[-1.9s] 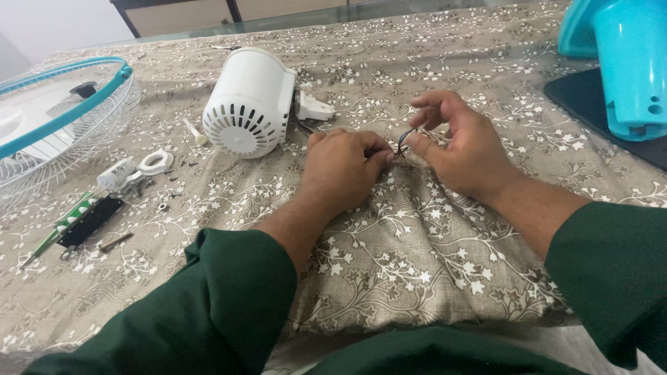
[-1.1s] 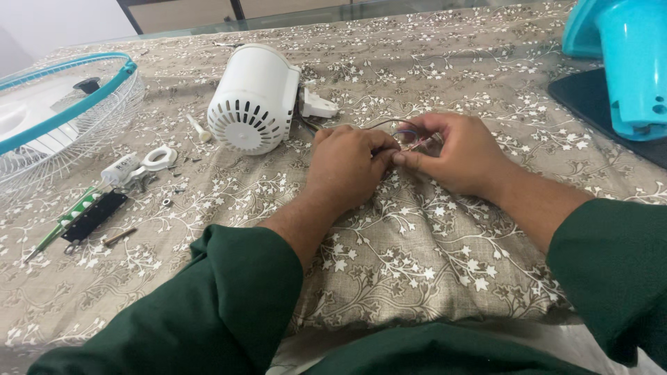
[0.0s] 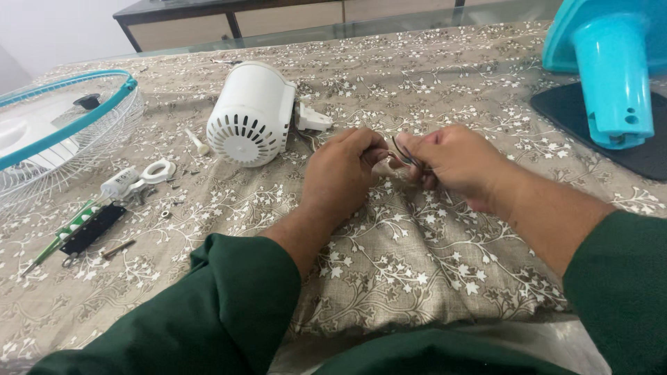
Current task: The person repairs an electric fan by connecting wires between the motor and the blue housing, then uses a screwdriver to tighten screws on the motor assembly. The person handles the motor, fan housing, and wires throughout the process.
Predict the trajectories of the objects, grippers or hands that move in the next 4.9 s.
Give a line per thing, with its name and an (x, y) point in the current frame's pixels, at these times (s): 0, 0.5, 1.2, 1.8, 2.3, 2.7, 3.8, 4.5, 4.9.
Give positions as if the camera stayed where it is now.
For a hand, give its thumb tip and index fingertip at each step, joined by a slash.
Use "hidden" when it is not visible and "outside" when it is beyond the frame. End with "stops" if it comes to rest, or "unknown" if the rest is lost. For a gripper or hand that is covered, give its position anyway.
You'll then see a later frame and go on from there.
blue plastic fan base housing: (609, 57) (609, 57) (609, 57) (609, 57) (609, 57) (609, 57) (609, 57) (602, 49) (596, 46)
bundle of motor wires: (396, 156) (394, 157) (399, 154) (415, 158) (421, 165) (418, 165) (412, 159) stops
left hand: (384, 152)/(380, 147) (382, 151)/(381, 148) (378, 150)/(377, 150) (420, 152)/(409, 140) (423, 156)/(420, 180) (412, 160)/(407, 176) (402, 164)/(395, 165) stops
right hand: (404, 139)/(408, 169) (412, 162)/(412, 183) (440, 146)/(432, 152) (440, 161)/(426, 158) (436, 166)/(426, 163) (434, 174)/(422, 164) (464, 150)/(462, 157) (602, 90)/(600, 99) (625, 75)/(554, 73)

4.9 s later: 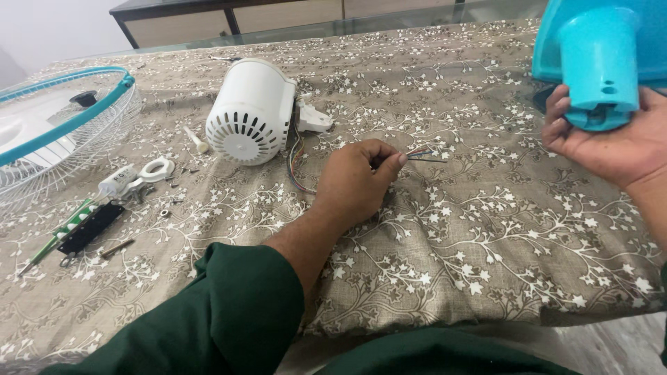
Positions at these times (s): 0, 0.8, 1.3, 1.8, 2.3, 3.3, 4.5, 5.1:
blue plastic fan base housing: (598, 44) (416, 62) (550, 87) (548, 85) (543, 88) (547, 60) (536, 17) (536, 23)
bundle of motor wires: (411, 156) (412, 153) (293, 169) (374, 131) (393, 141) (369, 105) (395, 36) (398, 50)
left hand: (404, 159)/(396, 161) (404, 156)/(395, 159) (395, 148)/(389, 155) (362, 129)/(363, 140) (387, 144)/(384, 148) (355, 109)/(360, 124) (389, 47)/(388, 38) (381, 59)/(385, 48)
right hand: (627, 73)/(556, 71) (481, 88)/(451, 106) (485, 100)/(469, 102) (503, 94)/(468, 101) (496, 96)/(463, 104) (484, 60)/(453, 67) outside/(440, 12) outside/(437, 21)

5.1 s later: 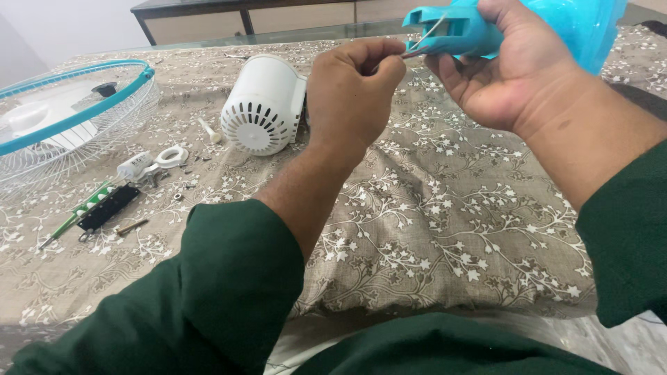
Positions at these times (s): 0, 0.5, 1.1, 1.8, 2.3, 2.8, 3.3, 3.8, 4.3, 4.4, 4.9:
blue plastic fan base housing: (550, 27) (553, 28) (552, 28) (548, 32) (547, 34) (541, 38) (532, 35) (529, 39) (527, 43) (526, 44) (506, 55)
bundle of motor wires: (414, 49) (395, 37) (414, 43) (417, 52) (425, 55) (419, 57) (427, 68) (417, 70) (416, 77) (419, 79) (394, 111)
left hand: (397, 58)/(400, 48) (379, 46)/(379, 36) (405, 49)/(408, 39) (402, 57)/(403, 47) (415, 57)/(414, 46) (408, 60)/(389, 22) (413, 72)/(386, 12) (404, 75)/(376, 21) (400, 80)/outside (402, 85)/(343, 1) (408, 115)/(333, 55)
right hand: outside/(452, 24) (486, 5)/(456, 29) (484, 6)/(450, 33) (475, 14)/(446, 42) (473, 13)/(447, 38) (469, 24)/(441, 49) (467, 32)/(434, 58) (463, 40)/(435, 63) (457, 45)/(432, 63) (460, 47)/(434, 64) (449, 73)/(433, 81)

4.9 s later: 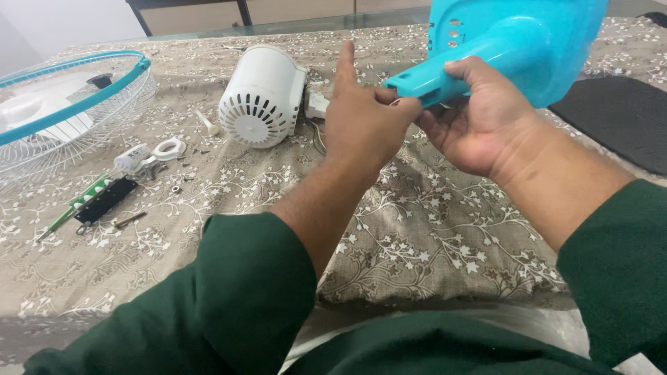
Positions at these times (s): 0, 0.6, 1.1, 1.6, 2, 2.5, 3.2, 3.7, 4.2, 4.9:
blue plastic fan base housing: (511, 46) (498, 61) (504, 68) (490, 62) (505, 61) (516, 68) (523, 69) (525, 71) stops
bundle of motor wires: (396, 102) (384, 128) (385, 124) (373, 128) (376, 124) (380, 121) (402, 132) (389, 139) (390, 142) (399, 143)
left hand: (410, 107)/(335, 45) (409, 126)/(330, 72) (403, 118)/(325, 67) (386, 119)/(315, 51) (397, 126)/(319, 65) (405, 126)/(329, 57) (394, 145)/(384, 151) (387, 145)/(366, 127) (409, 156)/(374, 123) (391, 149)/(382, 145)
right hand: (453, 64)/(436, 73) (427, 94)/(416, 98) (427, 84)/(417, 89) (428, 89)/(416, 94) (431, 95)/(422, 101) (438, 98)/(433, 103) (442, 103)/(434, 107) (439, 115)/(431, 116) (439, 116)/(426, 121) (438, 114)/(425, 120)

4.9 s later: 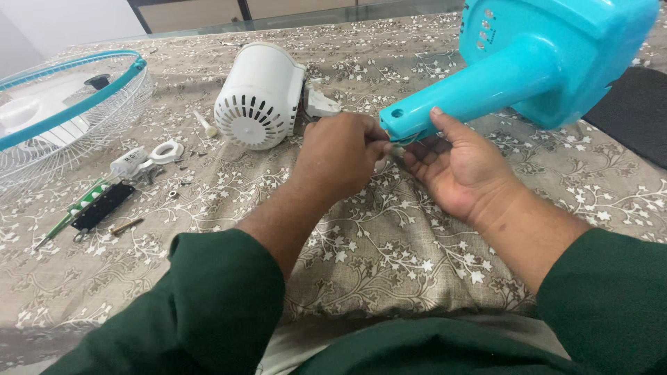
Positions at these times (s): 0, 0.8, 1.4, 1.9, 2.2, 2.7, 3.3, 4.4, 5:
blue plastic fan base housing: (529, 65) (527, 66) (526, 68) (529, 63) (530, 61) (532, 64) (532, 65) (496, 52) (483, 70)
bundle of motor wires: (398, 143) (373, 137) (365, 154) (366, 144) (369, 128) (369, 127) (355, 121) (311, 108) (316, 90)
left hand: (390, 150)/(381, 145) (378, 152)/(369, 130) (351, 119)/(328, 102) (339, 131)/(345, 140) (349, 113)/(354, 119) (353, 108)/(349, 111) (378, 124)/(365, 121) (367, 117)/(352, 108) (356, 78)/(359, 78)
right hand: (437, 112)/(425, 118) (436, 115)/(423, 117) (428, 117)/(422, 121) (428, 98)/(425, 101) (425, 98)/(421, 101) (424, 103)/(419, 103) (425, 102)/(419, 102) (469, 78)/(490, 77) (482, 95)/(487, 82)

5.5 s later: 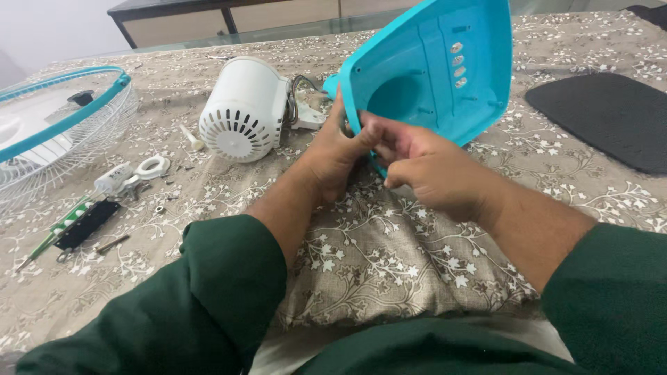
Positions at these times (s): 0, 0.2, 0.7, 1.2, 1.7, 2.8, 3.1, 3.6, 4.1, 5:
blue plastic fan base housing: (425, 78) (429, 78) (427, 55) (448, 82) (449, 84) (413, 89) (410, 88) (424, 79) (424, 91) (453, 82)
bundle of motor wires: (299, 82) (299, 82) (299, 82) (299, 82) (315, 79) (427, 161) (409, 140) (303, 104) (450, 192) (300, 111)
left hand: (378, 122)/(359, 78) (374, 122)/(360, 92) (325, 47)/(352, 80) (364, 95)/(359, 94) (377, 145)/(351, 108) (393, 135)/(354, 105) (401, 144)/(355, 112) (418, 174)/(378, 139) (453, 182)/(406, 137) (426, 160)/(422, 149)
right hand: (391, 180)/(355, 117) (395, 148)/(376, 126) (393, 128)/(375, 109) (400, 140)/(404, 135) (421, 155)/(409, 146) (456, 149)/(449, 150) (438, 127)/(433, 123) (398, 127)/(406, 124) (427, 150)/(417, 144) (442, 107)/(468, 100)

